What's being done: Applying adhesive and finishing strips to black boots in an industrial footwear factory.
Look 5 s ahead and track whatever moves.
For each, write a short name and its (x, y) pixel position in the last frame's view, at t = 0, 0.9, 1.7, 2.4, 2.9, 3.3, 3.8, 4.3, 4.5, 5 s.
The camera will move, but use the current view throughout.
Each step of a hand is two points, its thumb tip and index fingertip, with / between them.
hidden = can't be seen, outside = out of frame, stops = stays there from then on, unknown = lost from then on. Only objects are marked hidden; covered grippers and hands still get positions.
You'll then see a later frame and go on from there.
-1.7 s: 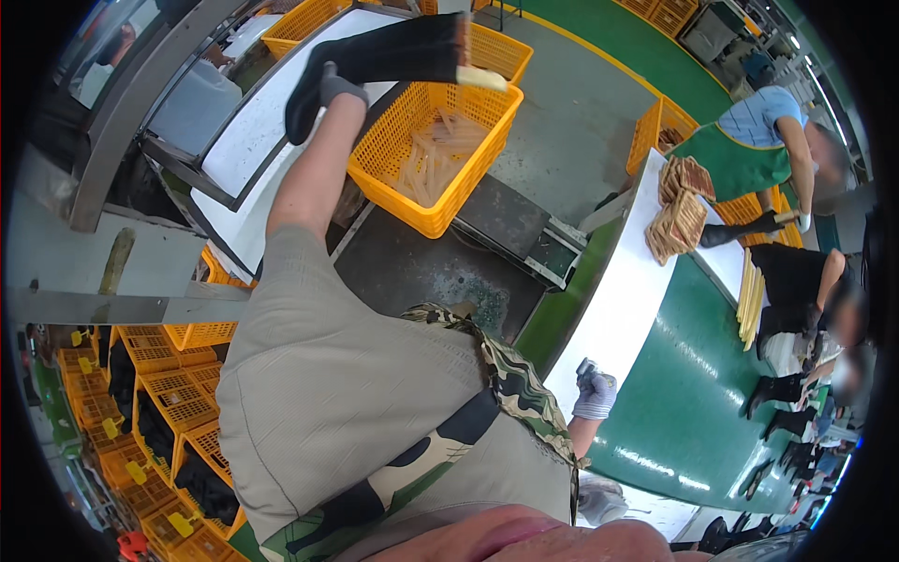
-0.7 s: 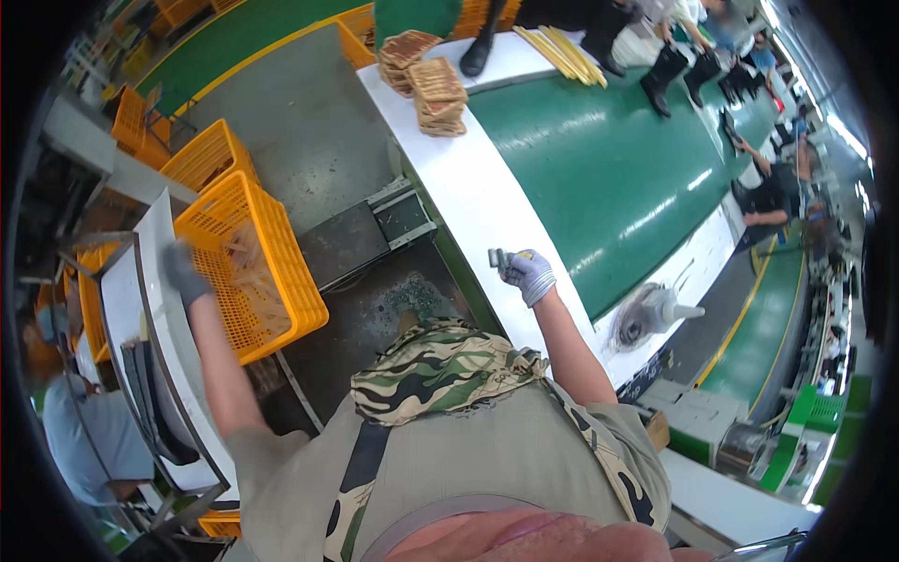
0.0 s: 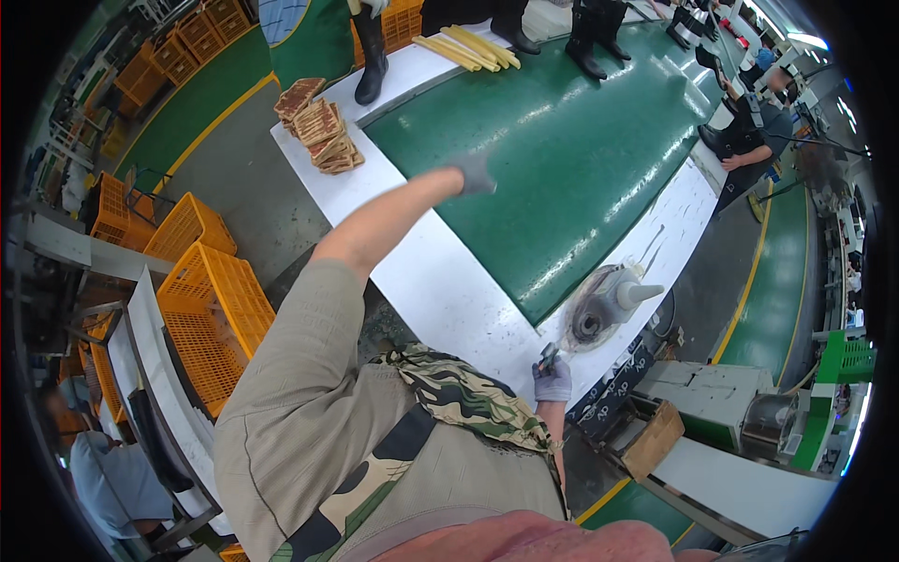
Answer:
left hand: (489, 187)/(486, 151) (420, 266)/(405, 241) (421, 265)/(406, 240) unknown

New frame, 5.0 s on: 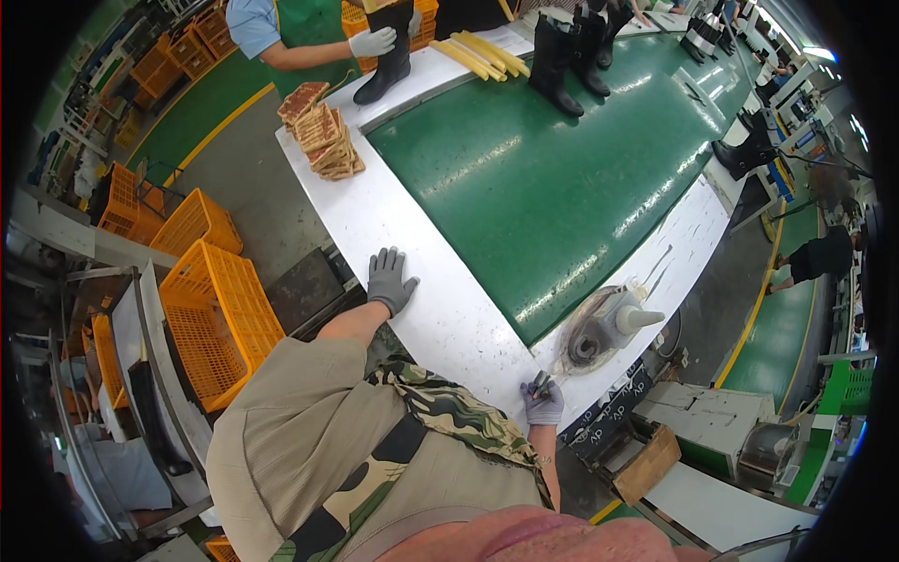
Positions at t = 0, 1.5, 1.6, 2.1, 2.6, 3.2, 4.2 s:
black quilted boot with buckles: (391, 53) (391, 53) (391, 53) (391, 53) (391, 53) (391, 53) (513, 179)
left hand: (414, 279)/(400, 253) (414, 282)/(399, 256) (413, 282)/(399, 256) (474, 148)/(470, 119) (598, 137)/(588, 132) (414, 286)/(414, 290) (497, 224)/(499, 219)

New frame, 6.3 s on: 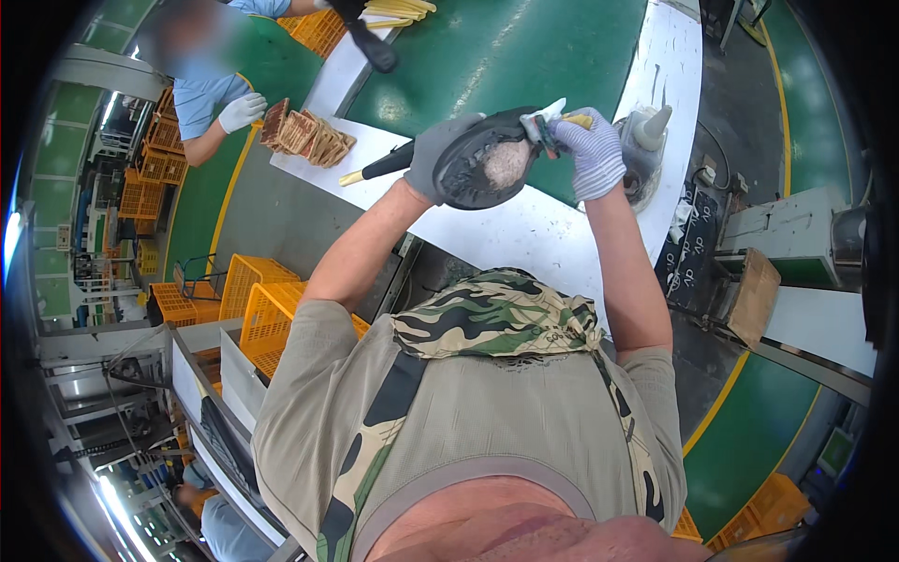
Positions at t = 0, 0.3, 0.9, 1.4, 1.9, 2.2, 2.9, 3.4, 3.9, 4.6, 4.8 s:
black quilted boot with buckles: (457, 157) (483, 164) (480, 206) (469, 236) (472, 244) (477, 255) (471, 259) (463, 257) (460, 282) (298, 253) (196, 251)
yellow-handled adhesive applicator: (548, 126) (546, 128) (532, 92) (523, 104) (526, 133) (534, 156) (553, 241) (562, 244) (554, 233) (547, 208) (521, 208)
left hand: (482, 155)/(479, 126) (507, 168)/(509, 144) (484, 216)/(499, 186) (478, 241)/(499, 214) (475, 240)/(504, 220) (483, 246)/(515, 219) (491, 243)/(517, 228) (478, 237)/(502, 226) (457, 254)/(472, 235) (230, 279)/(231, 261) (121, 332)/(125, 318)
right hand: (554, 121)/(560, 121) (545, 124)/(554, 125) (532, 93)/(544, 89) (527, 104)/(539, 100) (531, 142)/(539, 136) (535, 159)/(545, 152) (556, 245)/(563, 237) (565, 252)/(572, 246) (561, 232)/(561, 226) (558, 204)/(560, 208) (532, 200)/(533, 197)

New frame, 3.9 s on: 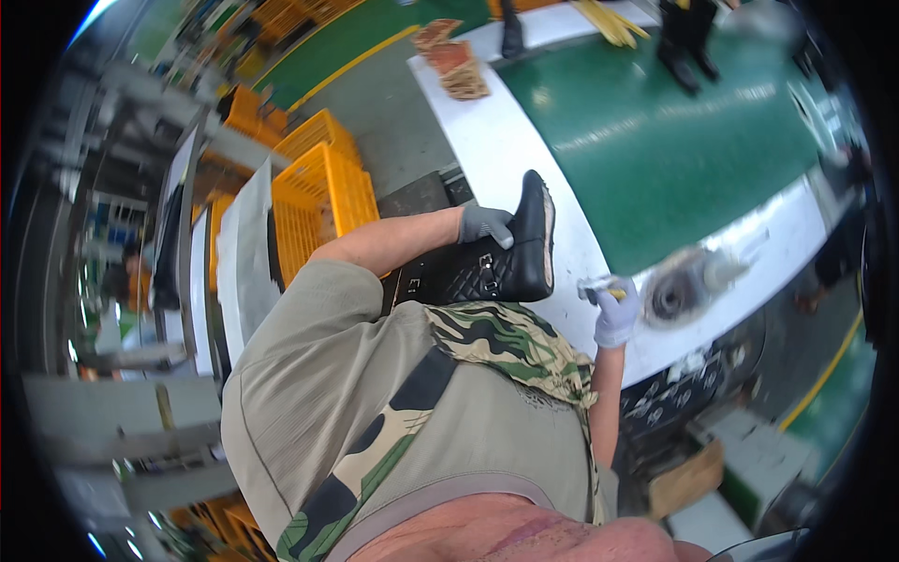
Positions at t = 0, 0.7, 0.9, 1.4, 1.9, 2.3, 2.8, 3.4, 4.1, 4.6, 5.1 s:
black quilted boot with buckles: (492, 267) (349, 167) (262, 114) (168, 78) (113, 271) (126, 239) hidden hidden hidden hidden hidden
yellow-handled adhesive applicator: (596, 288) (605, 266) (585, 249) (558, 246) (555, 246) (560, 252) (548, 248) (540, 243) (555, 252) (546, 259) (547, 258)
left hand: (510, 241)/(532, 237) (318, 116)/(329, 105) (194, 90)/(205, 83) unknown
right hand: (601, 291)/(605, 288) (615, 270)/(614, 274) (599, 250)/(601, 247) (571, 244)/(572, 239) (564, 245)/(565, 240) (570, 248)/(571, 244) (559, 246)/(560, 247) (553, 238)/(555, 243) (564, 242)/(565, 246) (557, 251)/(559, 259) (562, 251)/(563, 254)

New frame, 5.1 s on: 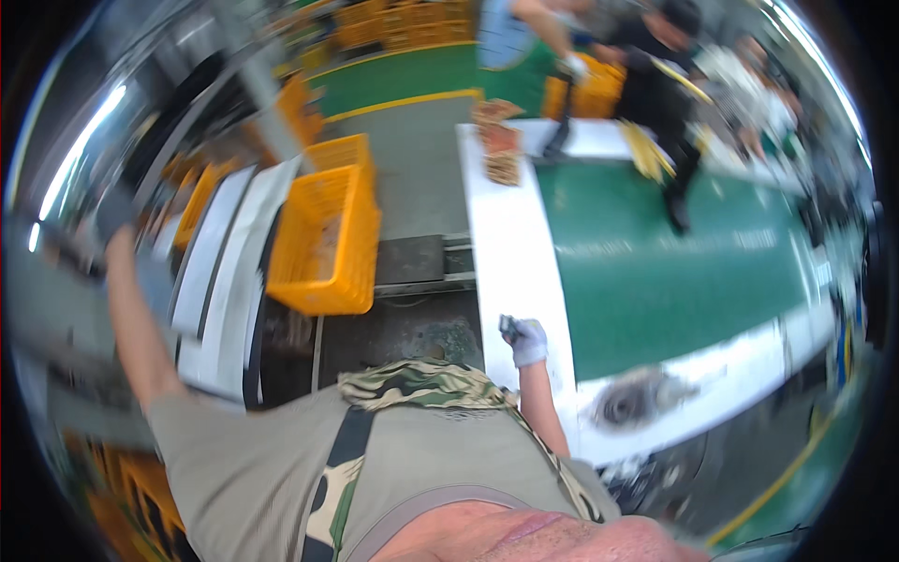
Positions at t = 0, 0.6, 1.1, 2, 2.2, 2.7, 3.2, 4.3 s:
yellow-handled adhesive applicator: (508, 327) (531, 354) (543, 409) (538, 432) (536, 429) (535, 427) (536, 432) (525, 449)
left hand: (132, 175)/(124, 173) (397, 303)/(401, 283) (473, 302)/(482, 294) (499, 298)/(491, 298) (500, 295)/(491, 295) (504, 296)/(495, 297) (502, 298)/(493, 298) (599, 164)/(590, 162)
right hand: (523, 325)/(523, 329) (540, 359)/(540, 360) (553, 417)/(547, 411) (544, 445)/(545, 437) (543, 442)/(544, 433) (543, 440)/(546, 431) (544, 445)/(545, 436) (530, 449)/(528, 444)

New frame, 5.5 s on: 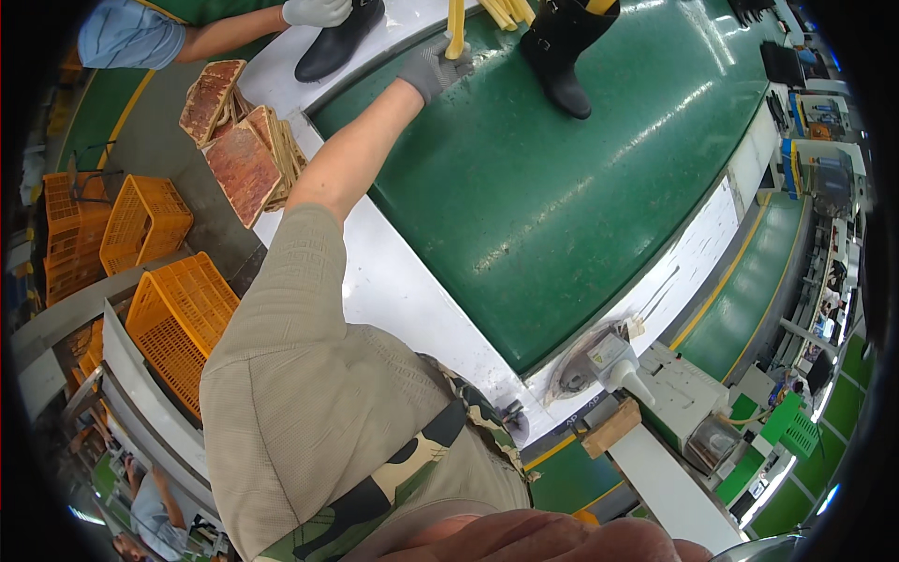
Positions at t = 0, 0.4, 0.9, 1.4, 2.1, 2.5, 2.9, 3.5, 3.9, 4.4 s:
yellow-handled adhesive applicator: (514, 413) (511, 402) (548, 401) (552, 391) (555, 420) stops
long yellow plastic strip: (457, 25) (589, 264) (592, 501) outside (563, 554) (573, 561) (575, 550) (591, 542) (586, 545) (561, 527)
left hand: (448, 35)/(464, 40) (484, 118)/(503, 115) (467, 306)/(480, 297) (504, 357)/(520, 343) (527, 357)/(536, 345) (525, 359)/(538, 324) (516, 354)/(533, 321) (523, 353)/(541, 321) (515, 354)/(540, 328) (514, 313)/(535, 292)
right hand: (522, 416)/(515, 408) (521, 412)/(520, 402) (551, 407)/(550, 404) (554, 401)/(552, 397) (527, 361)/(534, 355) (526, 359)/(534, 347) (519, 357)/(524, 345) (528, 354)/(533, 341) (520, 361)/(519, 354) (514, 307)/(514, 294)

